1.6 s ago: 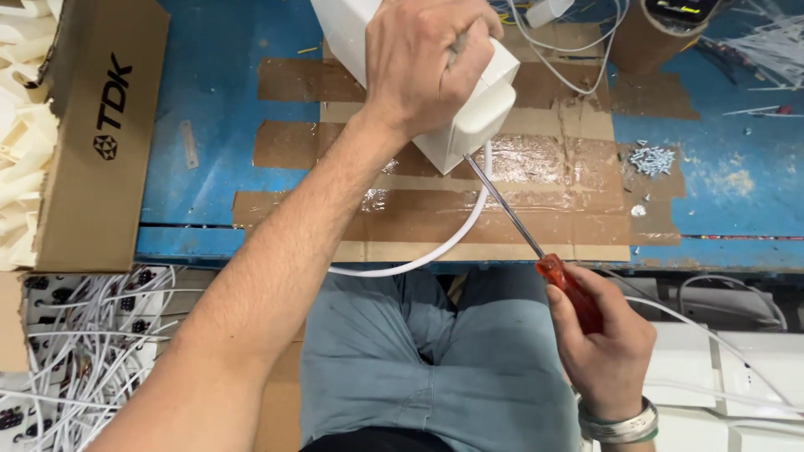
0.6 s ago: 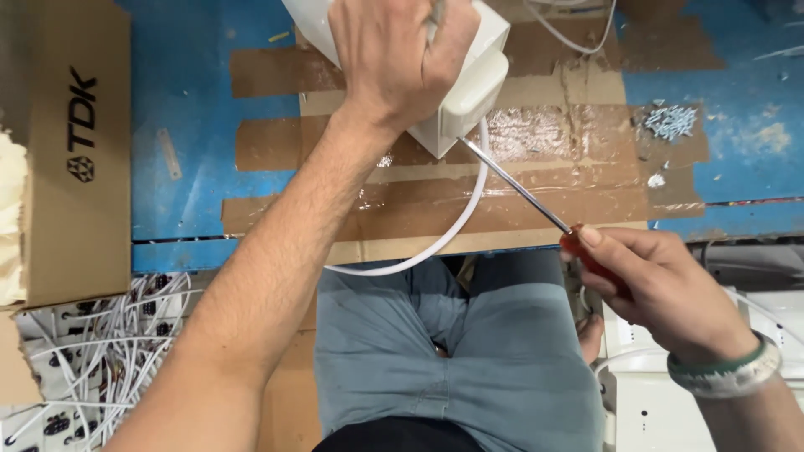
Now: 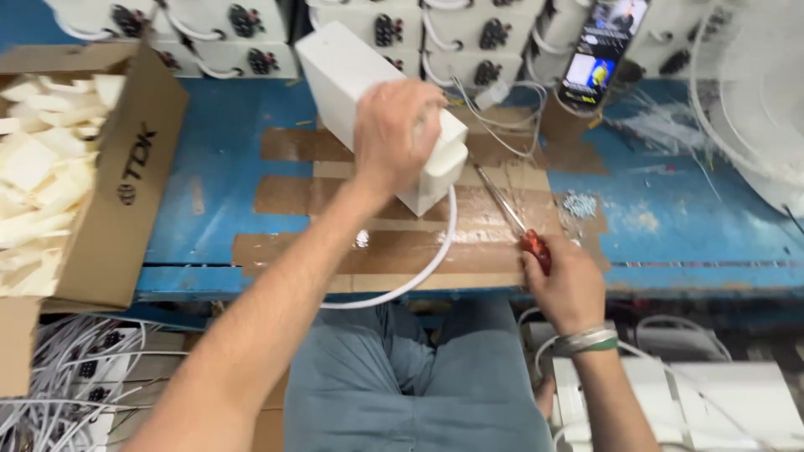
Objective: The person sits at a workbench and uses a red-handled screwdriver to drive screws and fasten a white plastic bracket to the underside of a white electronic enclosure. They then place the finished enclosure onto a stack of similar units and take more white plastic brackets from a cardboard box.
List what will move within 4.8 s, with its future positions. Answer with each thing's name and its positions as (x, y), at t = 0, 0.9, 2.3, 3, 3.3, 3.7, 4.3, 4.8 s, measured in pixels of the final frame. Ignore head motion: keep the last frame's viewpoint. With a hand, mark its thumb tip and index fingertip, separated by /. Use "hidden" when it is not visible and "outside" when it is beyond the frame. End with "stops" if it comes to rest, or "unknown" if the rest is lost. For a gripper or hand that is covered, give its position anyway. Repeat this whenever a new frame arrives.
red-handled screwdriver: (519, 226) (521, 242) stops
white electronic enclosure with cable: (374, 110) (373, 117) (498, 361) outside (641, 445) outside outside outside
left hand: (435, 120)/(439, 111) (375, 330)/(371, 312) (400, 360)/(407, 316) unknown
right hand: (526, 255)/(538, 236) (458, 165)/(450, 170) (585, 447)/(574, 379) outside/(586, 451) outside/(544, 423) outside outside outside

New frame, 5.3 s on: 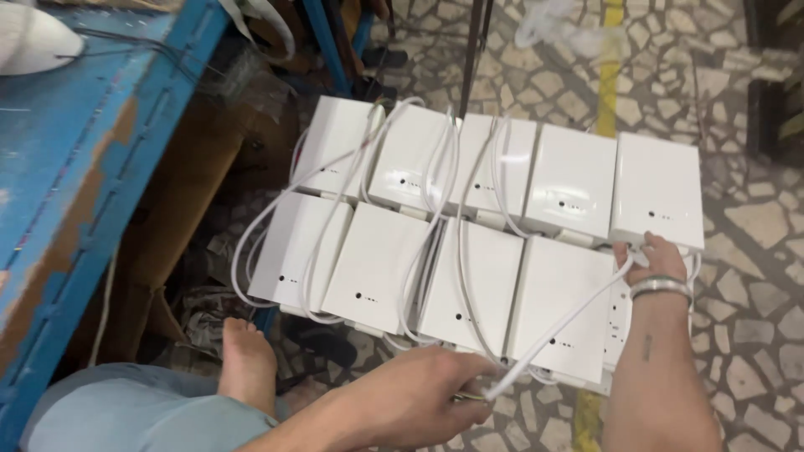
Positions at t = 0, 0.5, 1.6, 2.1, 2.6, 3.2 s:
white electronic enclosure with cable: (657, 191) (599, 227) hidden hidden hidden hidden
left hand: (484, 415)/(499, 390) (223, 425)/(239, 391) outside outside outside outside
right hand: (650, 233)/(649, 236) (147, 39)/(111, 2) unknown

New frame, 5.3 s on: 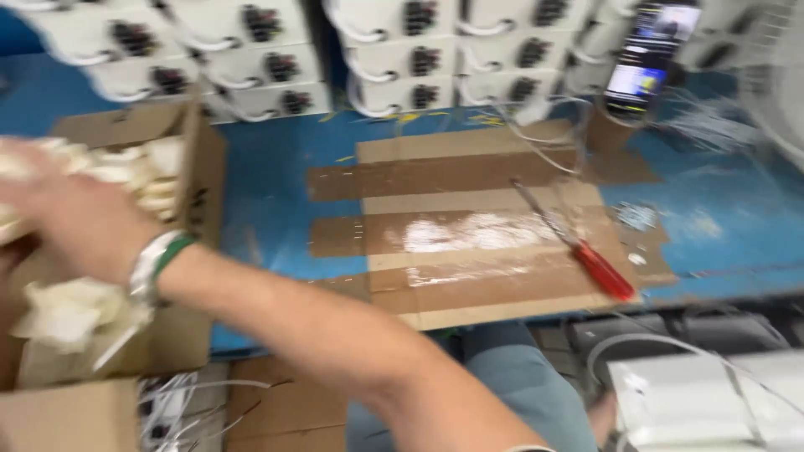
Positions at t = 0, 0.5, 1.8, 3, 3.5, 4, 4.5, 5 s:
bunch of white plastic brackets: (15, 188) (340, 130) (440, 120) stops
bunch of white plastic brackets: hidden hidden hidden (33, 153) (327, 93) (365, 118) stops
white plastic bracket: hidden hidden hidden hidden hidden (410, 172) (405, 126) (448, 107)
left hand: (91, 218)/(37, 170) (342, 123)/(325, 91) (150, 226)/(76, 161) (39, 181)/(20, 138) (322, 107)/(311, 76) (371, 149)/(349, 126) (413, 154)/(393, 122) (329, 95)/(332, 86)
right hand: (58, 227)/(11, 204) (344, 142)/(338, 102) (420, 221)/(424, 213) (417, 229)/(420, 223) (421, 228)/(424, 224) (420, 226)/(423, 222) (410, 227)/(414, 222) (409, 224)/(414, 220)

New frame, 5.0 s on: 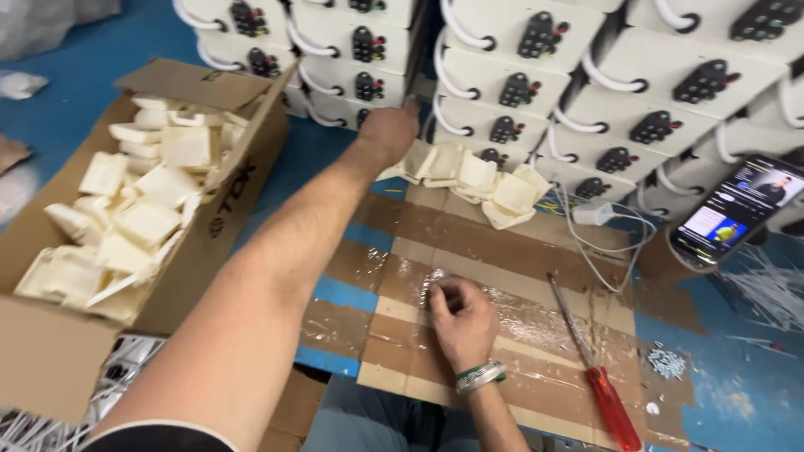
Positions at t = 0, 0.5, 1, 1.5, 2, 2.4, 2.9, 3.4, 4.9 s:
white plastic bracket: (411, 107) (407, 127) (422, 155) hidden hidden hidden hidden hidden hidden
white plastic bracket: hidden hidden hidden hidden hidden hidden (455, 142) (455, 160) (455, 160)
left hand: (403, 129)/(409, 122) (400, 162)/(409, 153) (419, 167)/(422, 156) (425, 130)/(430, 124) (418, 72)/(443, 70) (402, 140)/(406, 133) (447, 191)/(452, 171) (237, 301)/(219, 273) (284, 218)/(286, 212)

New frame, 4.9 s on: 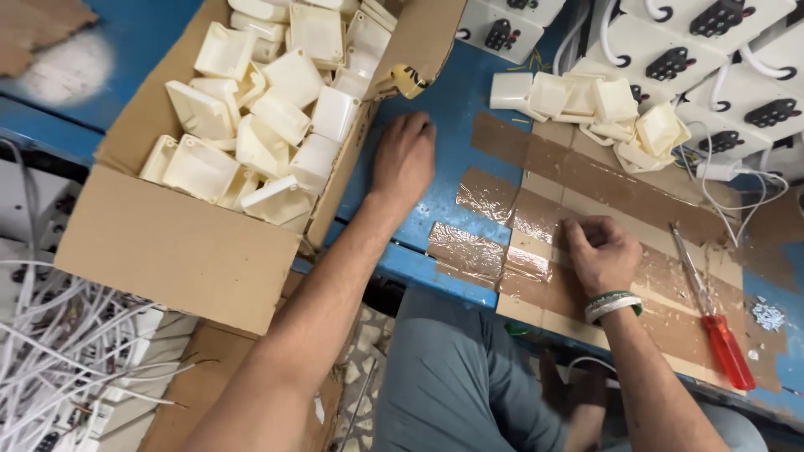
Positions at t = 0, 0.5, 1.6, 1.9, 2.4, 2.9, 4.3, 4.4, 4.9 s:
small flat metal blade: (409, 172) (409, 172) (409, 172) (401, 179) (476, 131) hidden (547, 65) stops
left hand: (423, 142)/(425, 136) (351, 293)/(357, 258) (409, 203)/(393, 197) (391, 196)/(384, 192) (469, 139)/(469, 132) (503, 123)/(499, 121) (594, 229)/(586, 221) (606, 247)/(603, 235) (619, 242)/(629, 227)
right hand: (570, 222)/(577, 225) (575, 220)/(578, 225) (579, 218)/(581, 221) (583, 217)/(582, 219) (584, 216)/(584, 218) (586, 215)/(587, 217) (705, 244)/(711, 232) (794, 271)/(800, 263) (764, 266)/(777, 260)

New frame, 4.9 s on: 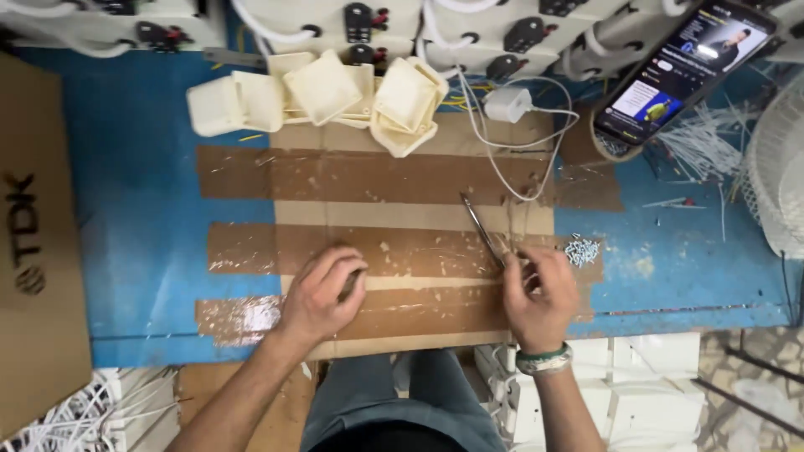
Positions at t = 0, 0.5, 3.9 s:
TDK cardboard box of brackets: (31, 239) (31, 239) outside
left hand: (360, 279)/(359, 266) (204, 383)/(194, 378) outside
right hand: (512, 256)/(522, 249) (449, 301)/(452, 295) outside/(10, 238)

